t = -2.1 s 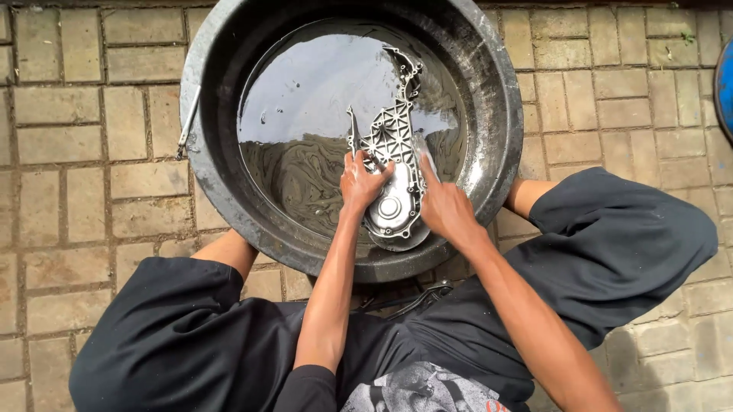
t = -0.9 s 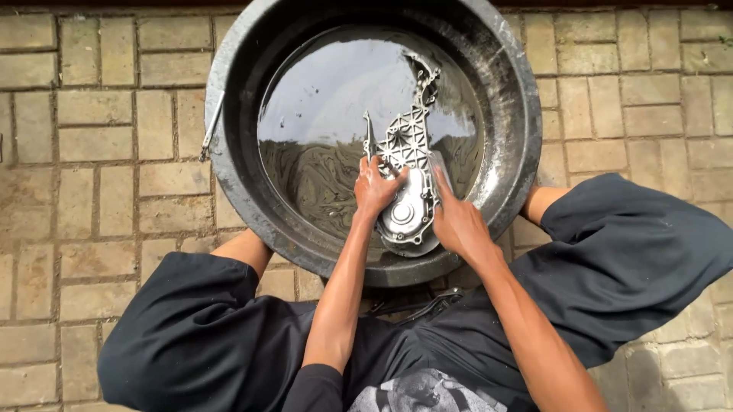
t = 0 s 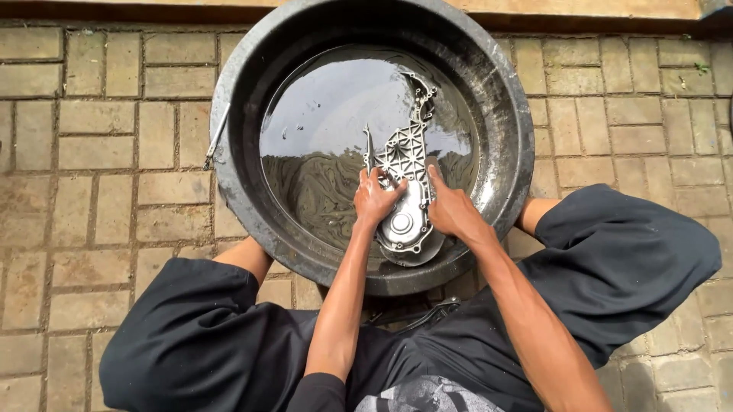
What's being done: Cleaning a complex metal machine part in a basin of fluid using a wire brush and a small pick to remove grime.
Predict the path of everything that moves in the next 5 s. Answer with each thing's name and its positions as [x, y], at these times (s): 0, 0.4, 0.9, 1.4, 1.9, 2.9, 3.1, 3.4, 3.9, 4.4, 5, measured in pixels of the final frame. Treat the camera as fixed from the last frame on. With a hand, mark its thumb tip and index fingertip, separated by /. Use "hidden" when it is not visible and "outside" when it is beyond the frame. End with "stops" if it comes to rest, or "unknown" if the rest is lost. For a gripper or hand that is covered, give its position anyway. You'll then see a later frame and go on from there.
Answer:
wooden-handled wire brush: [435, 174] [434, 172] [438, 182] [446, 206] [439, 192] [445, 182] [452, 221] [449, 197] [451, 200] [442, 199] [449, 189]
right hand: [437, 206]/[431, 167] [439, 206]/[430, 167] [438, 218]/[436, 173] [447, 245]/[443, 197] [447, 227]/[441, 180] [443, 216]/[442, 167] [452, 251]/[449, 199] [458, 225]/[449, 177] [468, 239]/[454, 189] [450, 231]/[443, 180] [448, 222]/[448, 171]

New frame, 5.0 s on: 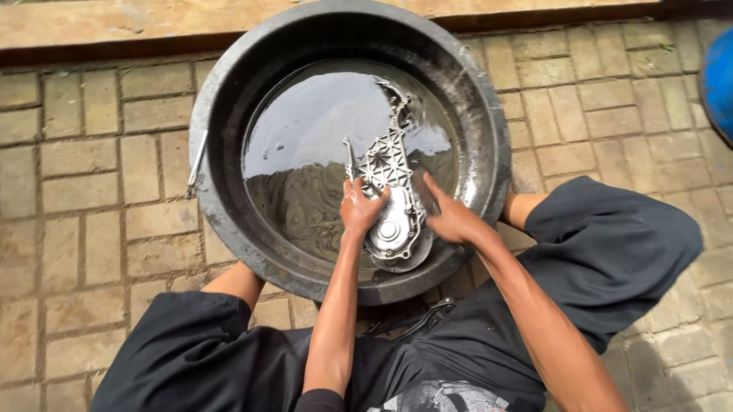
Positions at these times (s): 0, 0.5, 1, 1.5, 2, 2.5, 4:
silver metal engine casing: [389, 175] [387, 177] [385, 172] [387, 175] [384, 176] [374, 177] [352, 173]
wooden-handled wire brush: [426, 192] [439, 183] [445, 182] [447, 194] [442, 199] [450, 208] [416, 213]
left hand: [387, 190]/[366, 187] [383, 193]/[363, 185] [379, 191]/[365, 183] [380, 193]/[365, 185] [379, 195]/[365, 186] [363, 193]/[354, 187] [333, 197]/[340, 194]
right hand: [429, 225]/[424, 175] [435, 193]/[445, 180] [452, 208]/[451, 184] [456, 220]/[452, 192] [452, 221]/[451, 190] [449, 229]/[451, 197] [416, 238]/[418, 210]

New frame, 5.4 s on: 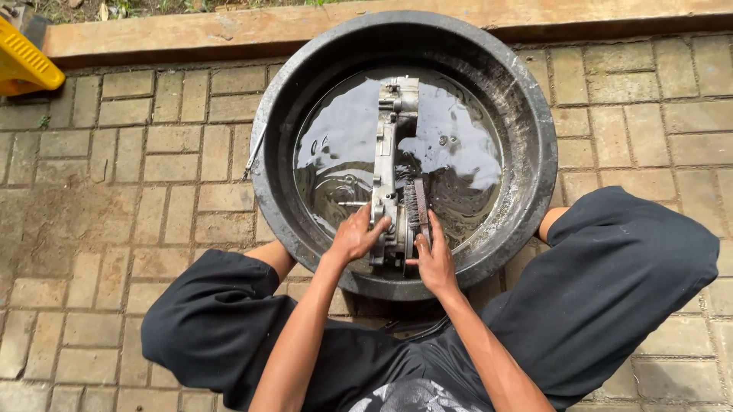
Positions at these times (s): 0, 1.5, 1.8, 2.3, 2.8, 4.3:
silver metal engine casing: [389, 172] [371, 166] [371, 166] [371, 166] [371, 166] [377, 167]
wooden-handled wire brush: [419, 213] [450, 223] stops
small thin silver pick brush: [254, 151] [254, 151] [254, 151] [266, 154] [438, 181] [440, 158]
left hand: [388, 221]/[371, 208] [322, 176]/[320, 172] [254, 175]/[226, 159] [255, 162]/[253, 164] [422, 188]/[420, 169] [397, 228]/[372, 194]
right hand: [422, 233]/[431, 208] [476, 234]/[478, 218] [491, 215]/[494, 192] [479, 216]/[478, 199] [440, 175]/[426, 166] [461, 149]/[452, 155]

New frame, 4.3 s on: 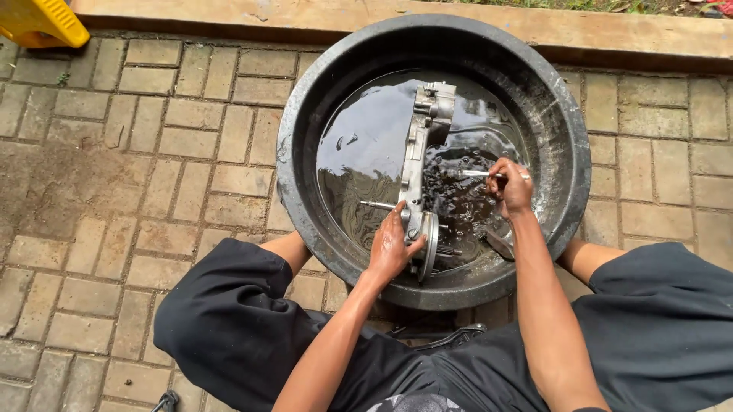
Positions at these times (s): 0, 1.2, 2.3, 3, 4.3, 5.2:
small thin silver pick brush: [482, 174] [473, 199] [486, 184] [483, 203] [452, 195] [429, 222]
left hand: [426, 240]/[404, 202] [443, 201]/[444, 190] [432, 223]/[428, 206] [407, 205]/[403, 193] [404, 205]/[404, 197] [405, 203]/[408, 197]
right hand: [501, 166]/[491, 171] [479, 197]/[472, 196] [492, 191]/[486, 188] [487, 200]/[480, 204] [446, 201]/[446, 195] [433, 230]/[432, 230]

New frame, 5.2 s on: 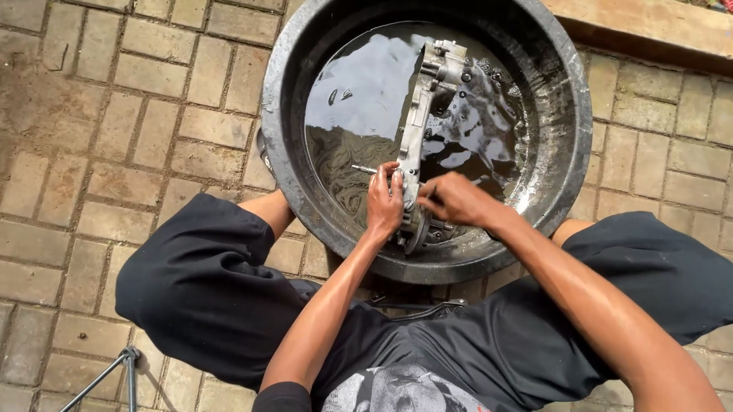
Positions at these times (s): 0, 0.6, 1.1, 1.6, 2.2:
small thin silver pick brush: [428, 197] [435, 184] [442, 171] [425, 195] [441, 179]
right hand: [423, 204]/[422, 205] [429, 186]/[429, 188] [431, 178]/[433, 176] [424, 208]/[427, 206] [433, 184]/[435, 184]

